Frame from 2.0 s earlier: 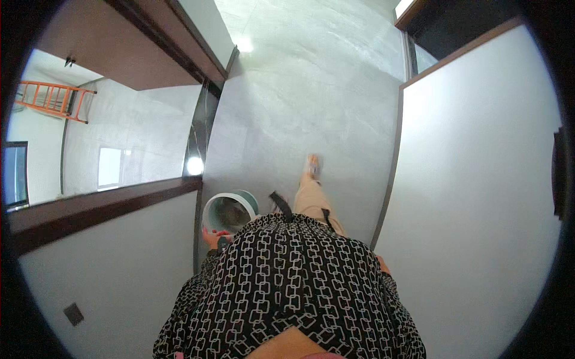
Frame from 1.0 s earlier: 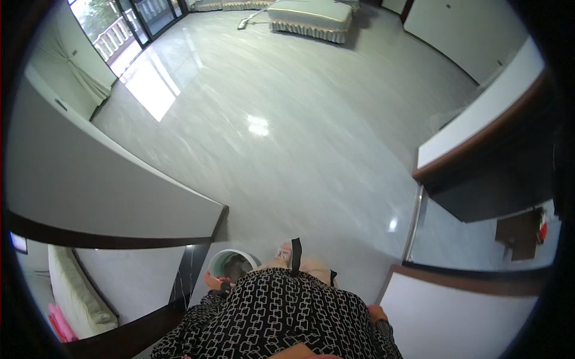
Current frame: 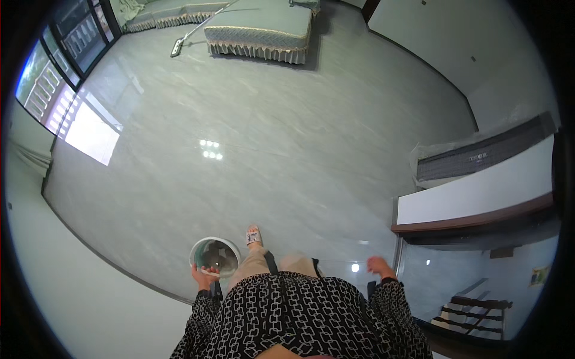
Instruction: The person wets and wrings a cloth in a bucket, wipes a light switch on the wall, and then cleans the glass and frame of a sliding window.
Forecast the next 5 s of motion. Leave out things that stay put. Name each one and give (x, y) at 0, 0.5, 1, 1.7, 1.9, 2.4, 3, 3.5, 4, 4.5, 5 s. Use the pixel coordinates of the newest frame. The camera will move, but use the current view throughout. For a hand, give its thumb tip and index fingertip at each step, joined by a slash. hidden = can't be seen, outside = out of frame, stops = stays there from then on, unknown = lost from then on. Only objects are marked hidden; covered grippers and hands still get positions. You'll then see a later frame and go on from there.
green and white plastic bucket: (216, 258) (227, 247) (243, 225) (282, 238) (300, 258) (281, 205) (277, 212) (304, 194) (335, 193) (320, 202) (292, 198)
gray-pink cleaning cloth: (218, 258) (228, 242) (241, 219) (277, 233) (292, 252) (272, 210) (286, 206) (320, 189) (347, 198) (338, 211) (324, 205)
left hand: (190, 261)/(199, 265) (207, 244)/(216, 251) (233, 227)/(241, 234) (271, 253)/(280, 255) (288, 277)/(297, 277) (280, 237)/(287, 234) (291, 207)/(295, 212) (311, 189)/(315, 197) (340, 170)/(344, 176) (325, 170)/(332, 180) (274, 199)/(288, 200)
right hand: (364, 261)/(364, 262) (382, 265)/(381, 266) (341, 191)/(338, 187) (329, 236)/(325, 235) (329, 251)/(322, 250) (289, 217)/(279, 213) (300, 206)/(293, 198) (332, 190)/(332, 188) (349, 184)/(345, 184) (351, 191)/(349, 193) (314, 206)/(310, 206)

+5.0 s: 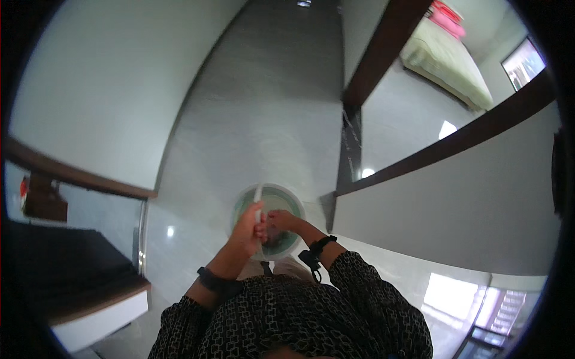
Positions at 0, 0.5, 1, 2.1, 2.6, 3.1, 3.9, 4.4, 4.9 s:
green and white plastic bucket: (268, 221) (276, 223) (268, 218) (334, 171) (342, 170) (335, 156) (329, 141) (337, 139) (337, 139)
gray-pink cleaning cloth: (274, 236) (279, 233) (274, 224) (330, 198) (341, 186) (342, 181) (330, 164) (331, 159) (322, 147)
left hand: (258, 199)/(263, 216) (270, 194)/(278, 215) (253, 192)/(263, 211) (348, 156)/(345, 170) (352, 158)/(347, 169) (347, 156)/(342, 163) (328, 148)/(327, 153) (299, 160)/(290, 163) (316, 144)/(318, 147)
right hand: (270, 226)/(269, 221) (273, 222)/(270, 206) (272, 215)/(267, 214) (324, 186)/(340, 182) (335, 188)/(339, 181) (338, 182)/(343, 177) (331, 164)/(332, 163) (332, 160)/(332, 158) (329, 142)/(326, 141)

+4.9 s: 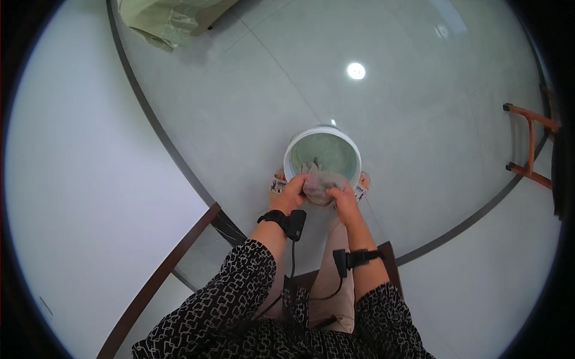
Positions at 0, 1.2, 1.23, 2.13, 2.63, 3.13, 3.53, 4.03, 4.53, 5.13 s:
gray-pink cleaning cloth: (321, 184) (313, 169) (314, 180) (343, 202) (339, 186) (351, 197) (346, 205) (346, 192) (318, 206) (357, 236)
left hand: (313, 173)/(320, 170) (323, 179)/(308, 159) (332, 190)/(318, 166) (355, 202)/(356, 198) (352, 192)/(345, 186) (349, 206)/(341, 193) (352, 216)/(355, 207) (343, 210)/(333, 186) (261, 192)/(281, 152) (206, 215)/(218, 179)
right hand: (326, 189)/(327, 174) (317, 152)/(325, 151) (325, 158)/(333, 160) (340, 180)/(345, 182) (341, 169)/(344, 168) (351, 178)/(352, 179) (352, 180)/(344, 179) (354, 172)/(347, 173) (397, 245)/(382, 218) (532, 208)/(524, 158)

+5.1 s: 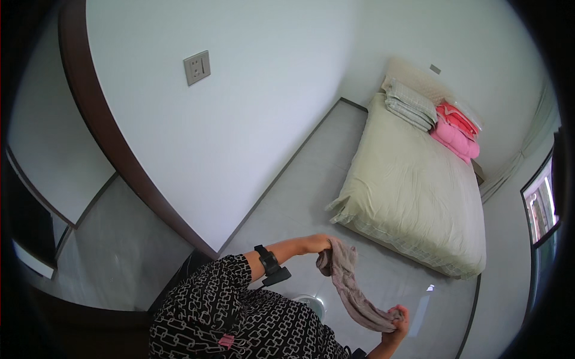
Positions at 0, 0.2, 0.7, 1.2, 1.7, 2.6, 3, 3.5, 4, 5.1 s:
gray-pink cleaning cloth: (350, 288) (356, 283) (354, 264) (360, 244) (249, 116) (202, 94) (221, 81) (223, 80) (230, 87) (243, 99)
left hand: (336, 246)/(343, 246) (335, 241)/(344, 235) (342, 237)/(353, 240) (337, 222)/(352, 225) (231, 131)/(247, 127) (201, 106)/(215, 107) (208, 88)/(221, 88) (206, 85)/(220, 85) (211, 69)/(223, 70) (218, 109)/(225, 113)
right hand: (393, 318)/(396, 303) (395, 318)/(398, 305) (399, 303)/(403, 296) (447, 227)/(440, 226) (271, 51)/(278, 47) (201, 67)/(193, 61) (229, 50)/(227, 44) (235, 56)/(234, 59) (275, 107)/(272, 104) (252, 83)/(249, 88)

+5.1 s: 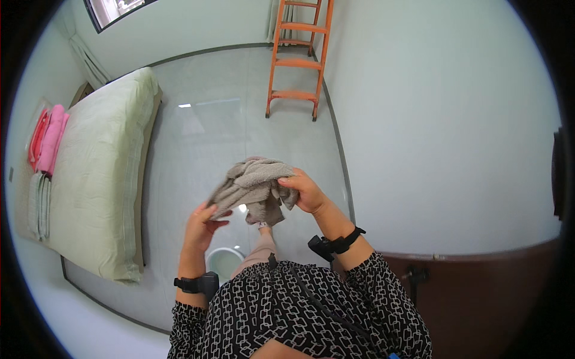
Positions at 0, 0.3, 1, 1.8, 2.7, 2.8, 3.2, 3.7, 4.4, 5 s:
gray-pink cleaning cloth: (254, 187) (248, 221) (250, 215) (346, 212) (348, 177) (357, 174) (432, 146) (390, 151) (371, 168) (269, 170)
left hand: (214, 203)/(220, 195) (222, 206)/(252, 207) (233, 210)/(248, 203) (187, 268)/(186, 271) (209, 298)/(210, 299) (213, 302)/(214, 303) (195, 265)/(194, 263) (182, 211)/(170, 197) (88, 192)/(83, 193) (122, 176)/(115, 166)
right hand: (278, 179)/(262, 172) (260, 221)/(251, 214) (269, 227)/(268, 185) (355, 206)/(353, 199) (362, 177)/(359, 166) (373, 171)/(369, 160) (440, 145)/(448, 139) (367, 155)/(382, 148) (367, 172)/(378, 158) (271, 185)/(261, 168)

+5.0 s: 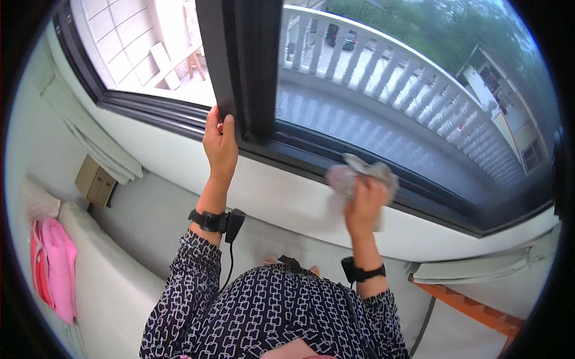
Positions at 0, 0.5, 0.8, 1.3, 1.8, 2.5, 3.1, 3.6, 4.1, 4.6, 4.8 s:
gray-pink cleaning cloth: (362, 180) (341, 205) (416, 202) (501, 235) hidden (547, 236) (532, 222) (551, 185) (432, 136) (456, 42) (354, 136)
left hand: (229, 113)/(222, 100) (283, 169)/(257, 160) (380, 164)/(362, 156) (450, 188)/(435, 182) (485, 210)/(474, 208) (470, 211)/(464, 205) (464, 184)/(458, 178) (415, 180)/(407, 172) (357, 139)/(342, 134) (343, 128)/(323, 121) (318, 132)/(302, 122)
right hand: (356, 193)/(358, 175) (335, 222)/(331, 213) (411, 216)/(412, 211) (501, 238)/(505, 233) unknown

